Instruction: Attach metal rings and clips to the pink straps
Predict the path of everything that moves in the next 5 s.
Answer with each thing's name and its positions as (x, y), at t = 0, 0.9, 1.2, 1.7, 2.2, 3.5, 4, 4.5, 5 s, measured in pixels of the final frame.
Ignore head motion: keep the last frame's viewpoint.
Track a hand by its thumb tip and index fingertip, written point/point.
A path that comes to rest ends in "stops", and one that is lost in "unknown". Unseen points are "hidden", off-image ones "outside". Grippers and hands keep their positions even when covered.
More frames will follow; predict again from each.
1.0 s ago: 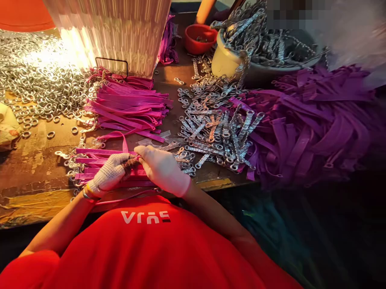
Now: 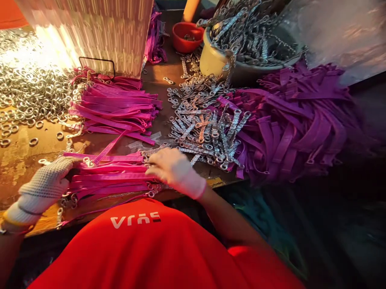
pink strap: hidden hidden hidden hidden (120, 133) (94, 154) (100, 159) (111, 170) hidden
left hand: (80, 172)/(86, 164) (113, 165)/(110, 176) (117, 171)/(117, 176) (128, 181)/(122, 185) (136, 166)/(132, 164) (132, 165)/(128, 172) (130, 178)/(128, 181) (88, 168)/(85, 168) (98, 138)/(122, 151)
right hand: (150, 165)/(155, 159) (127, 163)/(123, 160) (121, 174)/(122, 166) (131, 177)/(129, 181) (140, 166)/(141, 174) (139, 162)/(134, 160) (136, 177)/(136, 170) (141, 177)/(150, 172) (160, 124)/(159, 123)

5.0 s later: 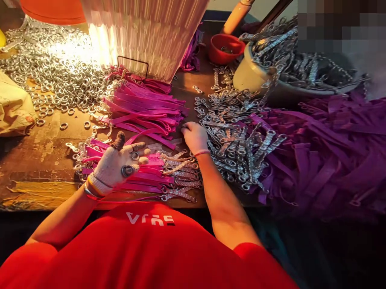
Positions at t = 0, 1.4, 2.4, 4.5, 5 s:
pink strap: hidden hidden (166, 152) (128, 157) hidden
metal ring: (134, 156) (167, 158) (180, 154) hidden hidden
metal ring: (127, 170) hidden hidden hidden (133, 159)
metal clip: (186, 133) (180, 159) hidden (180, 157) hidden
left hand: (130, 130)/(148, 147) (157, 150)/(157, 149) (175, 151)/(177, 143) (102, 158)/(105, 150) (131, 141)/(137, 136)
right hand: (184, 128)/(182, 127) (167, 166)/(164, 169) (184, 158)/(177, 147) (161, 171)/(169, 168) (206, 124)/(203, 125)

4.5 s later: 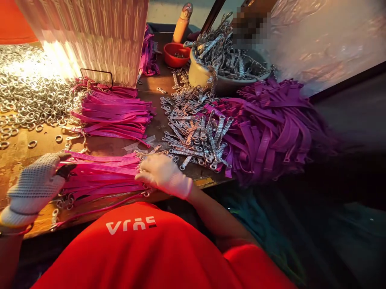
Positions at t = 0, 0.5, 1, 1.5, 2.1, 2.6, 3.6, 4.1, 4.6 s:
metal ring: hidden hidden hidden (120, 165) (133, 159) (151, 145) (124, 165) hidden hidden
left hand: (75, 169)/(77, 161) (104, 148)/(109, 142) (111, 159)/(109, 147) (115, 162)/(111, 153) (134, 156)/(136, 153) unknown
right hand: (137, 170)/(146, 166) (173, 122)/(171, 123) (121, 162)/(120, 149) (122, 164)/(126, 170) (135, 166)/(135, 172) (156, 147)/(150, 142) (126, 165)/(122, 159) (128, 179)/(132, 174) (146, 154)/(151, 155)

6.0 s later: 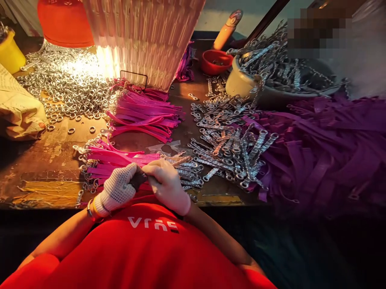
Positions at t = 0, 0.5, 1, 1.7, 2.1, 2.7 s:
pink strap: hidden hidden (140, 145) (123, 145) (118, 149) (138, 152)
left hand: (141, 176)/(138, 179) (153, 158)/(148, 165) (136, 145)/(135, 148) (153, 160)/(145, 167) (149, 163)/(145, 169) (118, 147)/(111, 147)
right hand: (148, 174)/(141, 174) (155, 168)/(153, 170) unknown

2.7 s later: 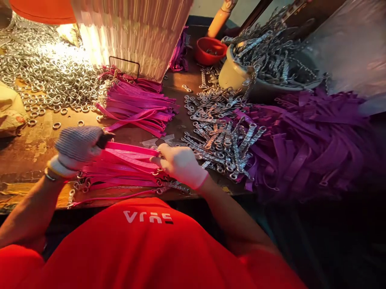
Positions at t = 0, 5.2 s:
right hand: (150, 160)/(159, 155) (119, 130)/(114, 117)

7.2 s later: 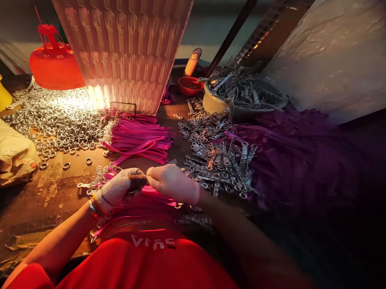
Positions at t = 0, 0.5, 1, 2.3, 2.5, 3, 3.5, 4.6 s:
pink strap: hidden (137, 142) (131, 158) (138, 179) (146, 179) hidden hidden hidden
handful of metal rings: (135, 186) (136, 183) (137, 180) hidden hidden (143, 183) (144, 190) (146, 192)
metal ring: (147, 177) (152, 175) (156, 173) (160, 187) hidden hidden hidden hidden
metal clip: hidden (176, 168) hidden (178, 180) (186, 188) hidden hidden hidden
metal clip: hidden hidden hidden hidden hidden (188, 161) (155, 181) (156, 177)
left hand: (146, 175)/(143, 183) (155, 149)/(153, 149) (150, 164)/(148, 168) (121, 179)/(121, 181) (124, 176)/(125, 171) (148, 173)/(156, 167) (147, 175)/(153, 178) (158, 180)/(153, 185)
right hand: (146, 177)/(152, 184) (160, 171)/(159, 173) (162, 175)/(155, 169) (161, 189)/(164, 184) (180, 173)/(185, 174) (185, 156)/(180, 153) (154, 182)/(148, 177) (156, 182)/(157, 184)

